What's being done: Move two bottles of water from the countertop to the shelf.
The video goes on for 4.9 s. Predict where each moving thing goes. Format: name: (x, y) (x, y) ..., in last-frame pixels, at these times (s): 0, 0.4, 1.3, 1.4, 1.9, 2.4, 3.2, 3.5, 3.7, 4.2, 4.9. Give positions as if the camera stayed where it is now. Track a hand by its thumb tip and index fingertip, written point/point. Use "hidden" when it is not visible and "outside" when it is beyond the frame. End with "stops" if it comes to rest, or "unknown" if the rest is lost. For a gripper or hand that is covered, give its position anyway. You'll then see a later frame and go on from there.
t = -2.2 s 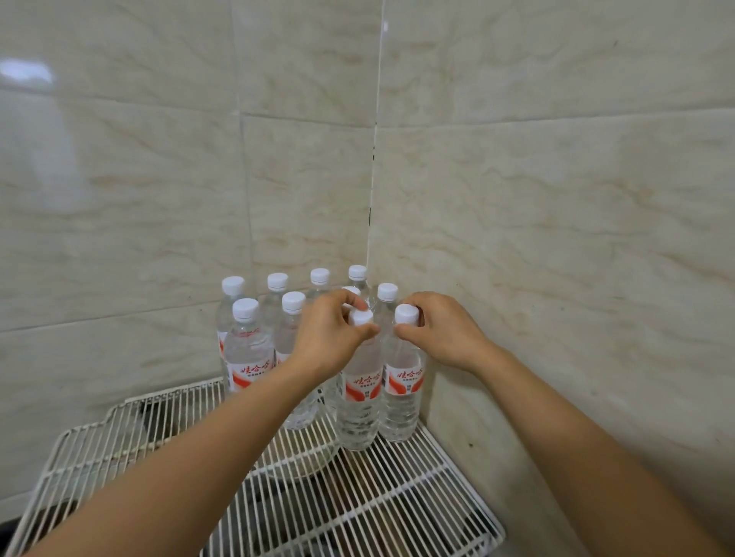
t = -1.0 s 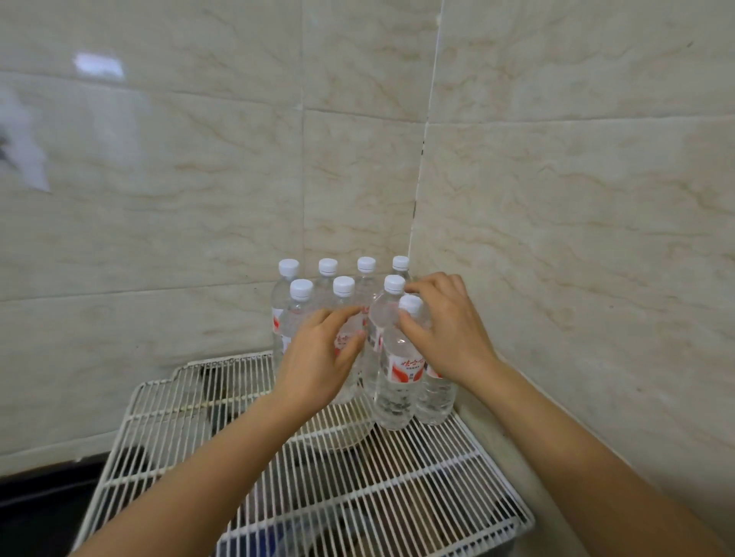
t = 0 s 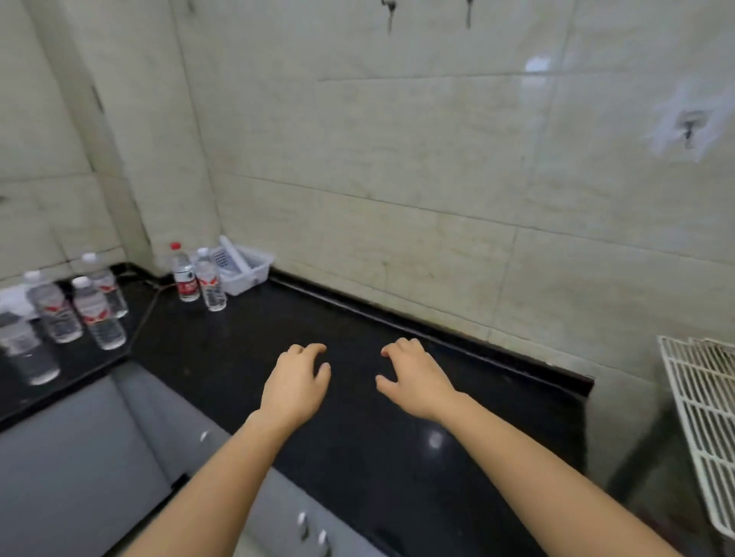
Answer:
red-capped water bottle: (185, 274) (185, 274) (185, 274) (185, 274) (185, 274) (182, 277) (252, 309) (324, 325) (386, 333) (613, 335) outside
white-capped water bottle: (210, 283) (210, 283) (210, 283) (210, 283) (210, 283) (210, 284) (282, 314) (357, 342) (428, 362) (724, 390) outside
left hand: (326, 358)/(322, 341) (225, 328)/(220, 316) (169, 279)/(168, 272) (169, 276)/(168, 270) (178, 246)/(175, 237) (175, 256)/(170, 253) (249, 276)/(256, 264) (325, 286)/(333, 268) (395, 290)/(405, 266) (660, 278)/(665, 239) outside
right hand: (376, 371)/(381, 344) (258, 331)/(265, 311) (197, 273)/(208, 262) (197, 269)/(208, 256) (191, 255)/(200, 243) (196, 260)/(203, 254) (273, 285)/(274, 278) (351, 306)/(351, 297) (430, 315)/(431, 306) outside outside

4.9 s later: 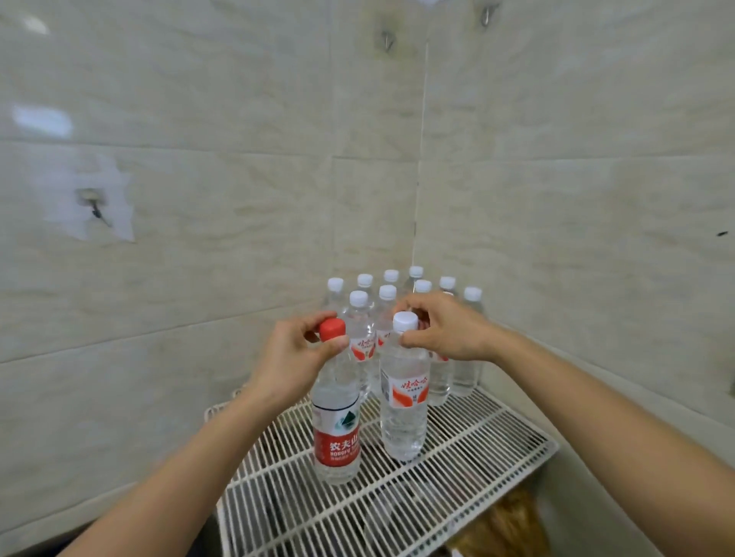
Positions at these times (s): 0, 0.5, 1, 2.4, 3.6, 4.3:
red-capped water bottle: (335, 408) (374, 372) (378, 367) stops
white-capped water bottle: (404, 390) (417, 362) (411, 355) stops
left hand: (349, 335)/(339, 307) (384, 317)/(373, 297) (385, 319)/(377, 299) (204, 481)/(203, 454) unknown
right hand: (400, 339)/(399, 330) (415, 321)/(413, 314) (409, 316)/(414, 312) (256, 439)/(249, 417) unknown

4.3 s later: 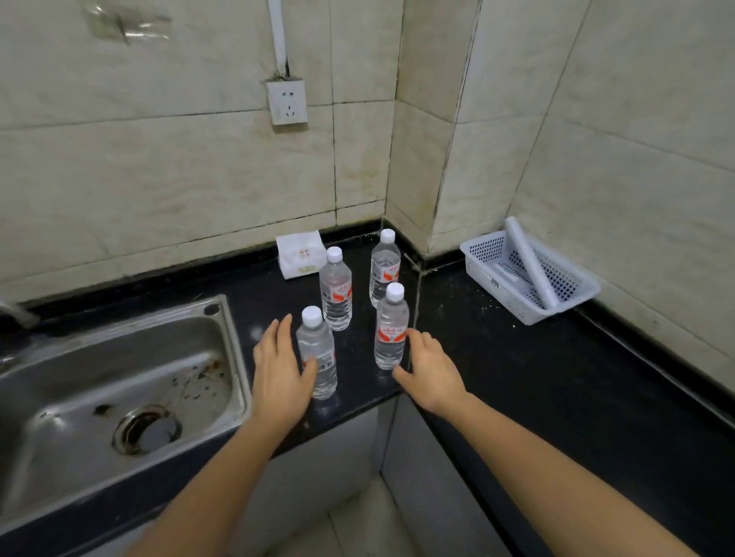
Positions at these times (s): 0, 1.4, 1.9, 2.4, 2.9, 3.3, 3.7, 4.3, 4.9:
white-capped water bottle: (317, 355) (426, 445) outside hidden hidden hidden hidden hidden hidden
white-capped water bottle: (392, 328) (509, 490) hidden hidden hidden hidden hidden hidden hidden
left hand: (312, 353)/(285, 314) (449, 426)/(446, 413) unknown
right hand: (393, 366)/(404, 333) (527, 449)/(537, 450) unknown

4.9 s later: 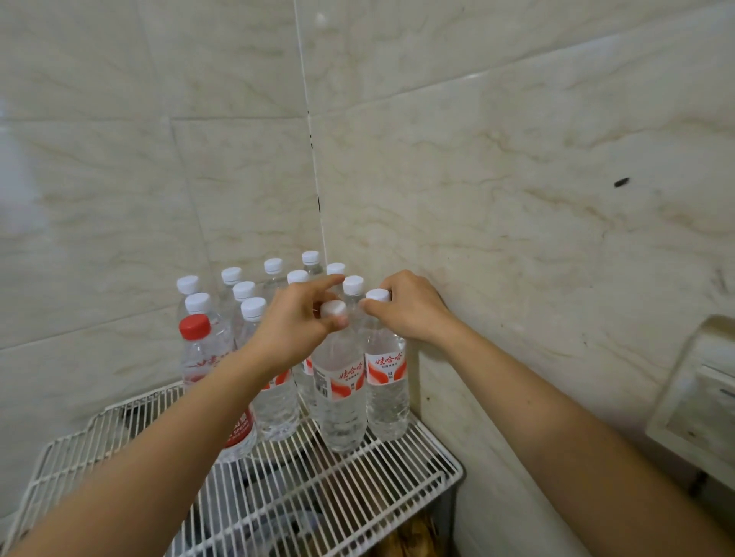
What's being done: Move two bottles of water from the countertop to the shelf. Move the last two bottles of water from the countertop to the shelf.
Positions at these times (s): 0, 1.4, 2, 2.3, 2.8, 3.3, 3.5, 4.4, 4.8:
white-capped water bottle: (340, 378) (327, 394) stops
left hand: (347, 319)/(344, 271) (215, 383)/(221, 355) unknown
right hand: (366, 303)/(389, 311) (269, 320)/(275, 307) unknown

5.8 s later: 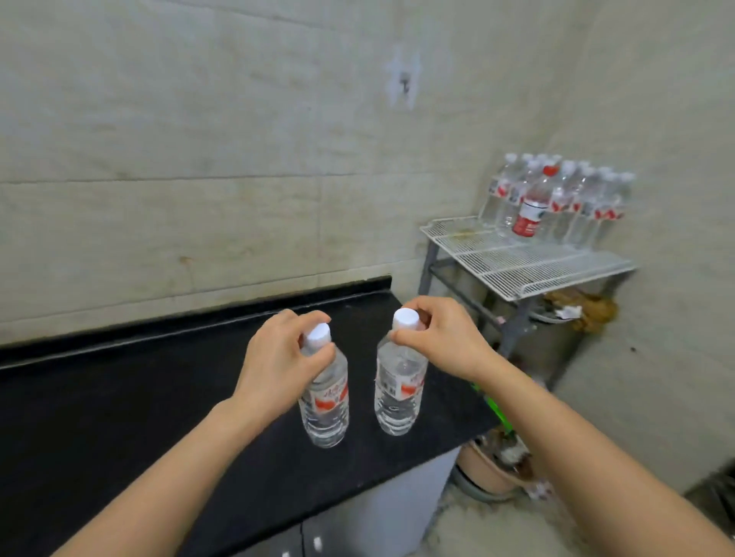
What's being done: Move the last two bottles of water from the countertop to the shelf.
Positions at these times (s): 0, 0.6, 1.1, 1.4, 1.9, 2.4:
white-capped water bottle: (324, 389) (505, 259) (574, 217) (572, 213) (557, 216) (554, 217)
white-capped water bottle: (400, 376) (551, 268) (591, 217) (582, 216) (572, 216) (571, 216)
left hand: (328, 345)/(332, 319) (524, 216)/(534, 192) (602, 174)/(592, 154) (591, 180)/(599, 170) (581, 182)/(568, 169) (575, 183)/(567, 168)
right hand: (391, 336)/(398, 328) (555, 218)/(564, 217) (601, 176)/(610, 177) (594, 177)/(599, 181) (582, 182)/(596, 183) (581, 181)/(596, 183)

